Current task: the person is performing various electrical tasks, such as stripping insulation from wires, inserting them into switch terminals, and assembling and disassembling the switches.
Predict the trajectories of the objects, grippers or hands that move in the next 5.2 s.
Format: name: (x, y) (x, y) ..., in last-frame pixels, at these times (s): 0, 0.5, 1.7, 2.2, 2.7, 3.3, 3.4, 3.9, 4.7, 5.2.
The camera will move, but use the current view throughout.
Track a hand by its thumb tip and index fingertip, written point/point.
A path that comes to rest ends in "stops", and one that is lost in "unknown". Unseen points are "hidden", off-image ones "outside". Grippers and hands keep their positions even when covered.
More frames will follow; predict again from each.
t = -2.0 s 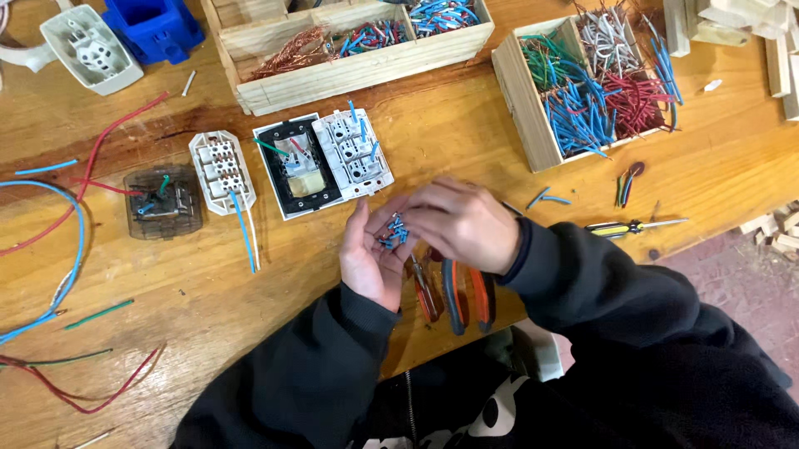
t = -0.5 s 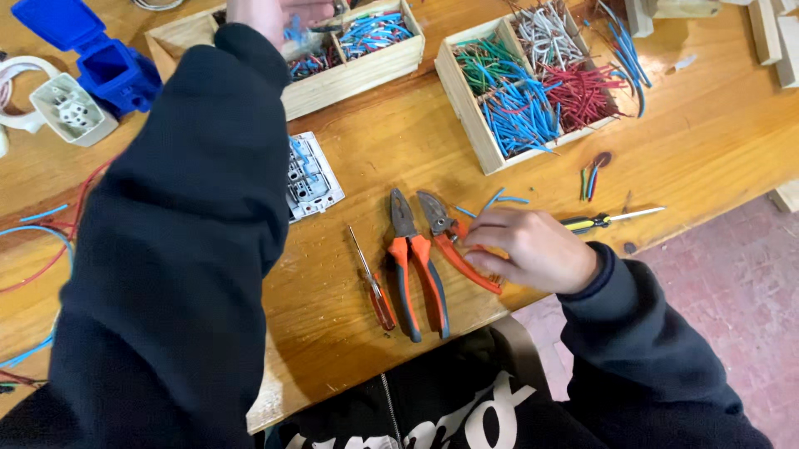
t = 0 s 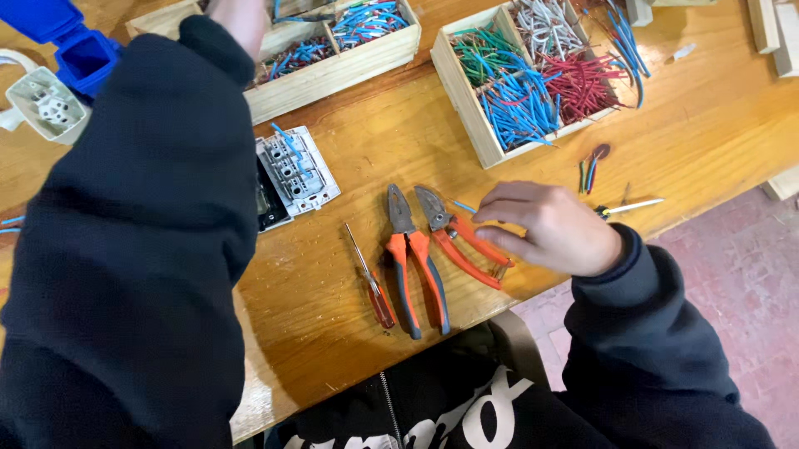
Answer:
short blue wire piece: (464, 207) (465, 203) (436, 215) (412, 221) (412, 223) (408, 230) (406, 229) (403, 231) (416, 203) (397, 212)
thin bare copper strands: hidden hidden hidden hidden hidden hidden hidden (384, 232) (362, 198) (368, 201)
right hand: (479, 227)/(472, 222) (476, 207)/(470, 204) (440, 216)/(439, 214) (418, 217)/(418, 218) (420, 220)/(418, 222) (412, 227)/(412, 231) (412, 226)/(412, 229) (409, 229)/(410, 229) (427, 201)/(427, 205) (408, 208)/(408, 211)

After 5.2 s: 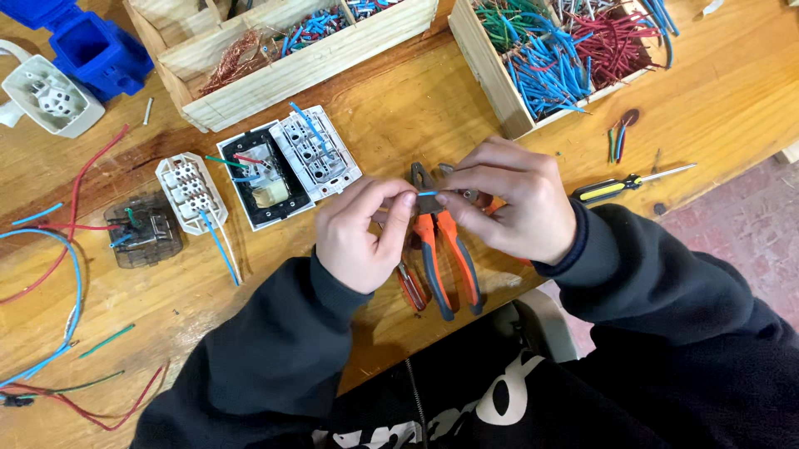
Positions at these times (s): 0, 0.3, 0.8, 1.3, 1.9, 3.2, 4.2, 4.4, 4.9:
short blue wire piece: (427, 193) (429, 185) (402, 143) (396, 174) (407, 170) (531, 165) hidden hidden hidden
thin bare copper strands: (395, 183) (398, 184) (342, 157) (383, 184) (381, 181) (397, 202) (359, 171) (330, 140) (233, 37)
left hand: (404, 191)/(412, 193) (371, 187)/(385, 189) (325, 169)/(339, 167) (371, 186)/(382, 184) (371, 187)/(381, 183) (384, 204)/(390, 202) (355, 183)/(356, 179) (349, 175)/(341, 160) (386, 207)/(375, 204)
right hand: (441, 188)/(440, 191) (442, 184)/(443, 185) (415, 140)/(410, 141) (392, 169)/(396, 171) (419, 170)/(413, 169) (554, 156)/(537, 157) (380, 177)/(376, 173) (339, 75)/(334, 77) (232, 27)/(236, 26)

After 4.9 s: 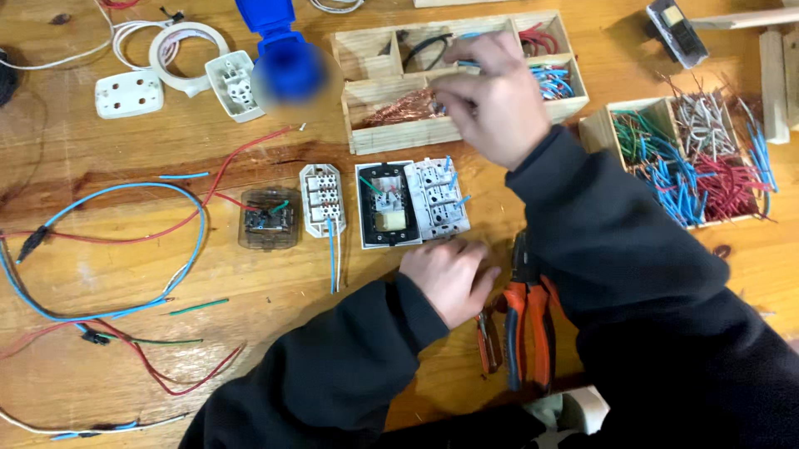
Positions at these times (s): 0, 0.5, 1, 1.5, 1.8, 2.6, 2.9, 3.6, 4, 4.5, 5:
short blue wire piece: hidden (674, 263) (621, 279) (639, 285) (631, 287) (598, 286) (605, 275) (560, 246) (548, 237) (541, 229) (512, 91)
short blue wire piece: (640, 272) (640, 272) (625, 282) (641, 286) (636, 283) (605, 280) (617, 271) (568, 240) (553, 228) (545, 229) (513, 89)
thin bare copper strands: hidden hidden hidden hidden hidden (592, 288) (580, 273) (400, 105) hidden hidden hidden
left hand: (495, 270)/(480, 262) (527, 290)/(511, 288) (602, 300)/(593, 284) (636, 290)/(638, 281) (630, 283)/(613, 296) (580, 283)/(576, 292) (556, 267)/(561, 278) (384, 108)/(382, 112) (505, 213)/(500, 175) (534, 231)/(531, 232) (544, 249)/(520, 246)
right hand: (436, 89)/(436, 88) (689, 234)/(692, 235) (624, 282)/(628, 280) (644, 288)/(645, 283) (640, 289)/(642, 284) (606, 283)/(612, 279) (616, 275)/(621, 271) (574, 248)/(575, 247) (565, 233)/(557, 227) (557, 226)/(550, 224) (524, 90)/(522, 86)

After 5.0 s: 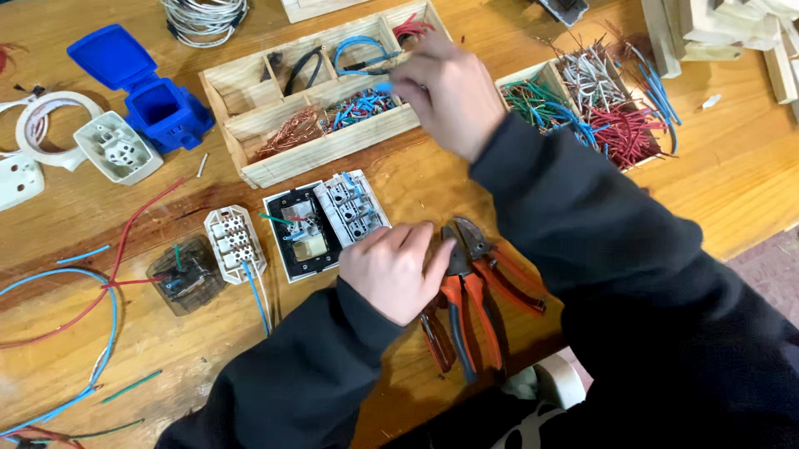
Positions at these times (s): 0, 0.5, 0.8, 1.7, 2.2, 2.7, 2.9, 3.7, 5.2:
short blue wire piece: (544, 235) (544, 235) (539, 244) (428, 57) (421, 53) (424, 14) (433, 59) hidden hidden
orange and grey pliers: (463, 289) (463, 289) (463, 289) (463, 289) (463, 289) (463, 289) (463, 289) (463, 289) (490, 268)
orange-handled pruning shears: (488, 259) (488, 259) (488, 259) (488, 259) (488, 259) (488, 259) (488, 259) (488, 259) (521, 248)
left hand: (449, 238)/(429, 240) (465, 272)/(453, 257) (468, 272)/(455, 259) (458, 263)/(437, 268) (459, 254)/(441, 255) (459, 255)/(442, 256) (461, 258)/(441, 262) (329, 278)/(349, 256) (403, 413)/(368, 362)
right hand: (396, 85)/(395, 81) (536, 216)/(535, 213) (545, 245)/(543, 240) (440, 50)/(433, 57) (449, 50)/(442, 50) (440, 24)/(438, 21) (452, 52)/(446, 57) (495, 139)/(468, 135) (492, 297)/(508, 264)

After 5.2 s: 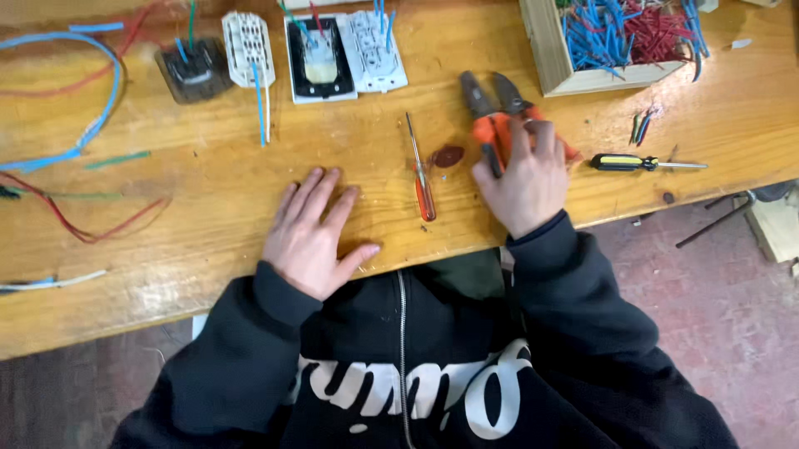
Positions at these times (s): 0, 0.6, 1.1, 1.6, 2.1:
orange and grey pliers: (492, 130) (521, 116) stops
orange-handled pruning shears: (527, 116) (553, 106) stops
small red-handled screwdriver: (419, 173) (454, 143) (535, 127) (549, 137) (537, 144)
left hand: (376, 248)/(353, 190) (383, 208)/(314, 138) (501, 131)/(476, 87) (407, 168)/(341, 109) (506, 113)/(482, 73)
right hand: (487, 161)/(511, 124) (450, 172)/(452, 138) (540, 159)/(542, 128) (554, 162)/(557, 131) (542, 166)/(544, 137)

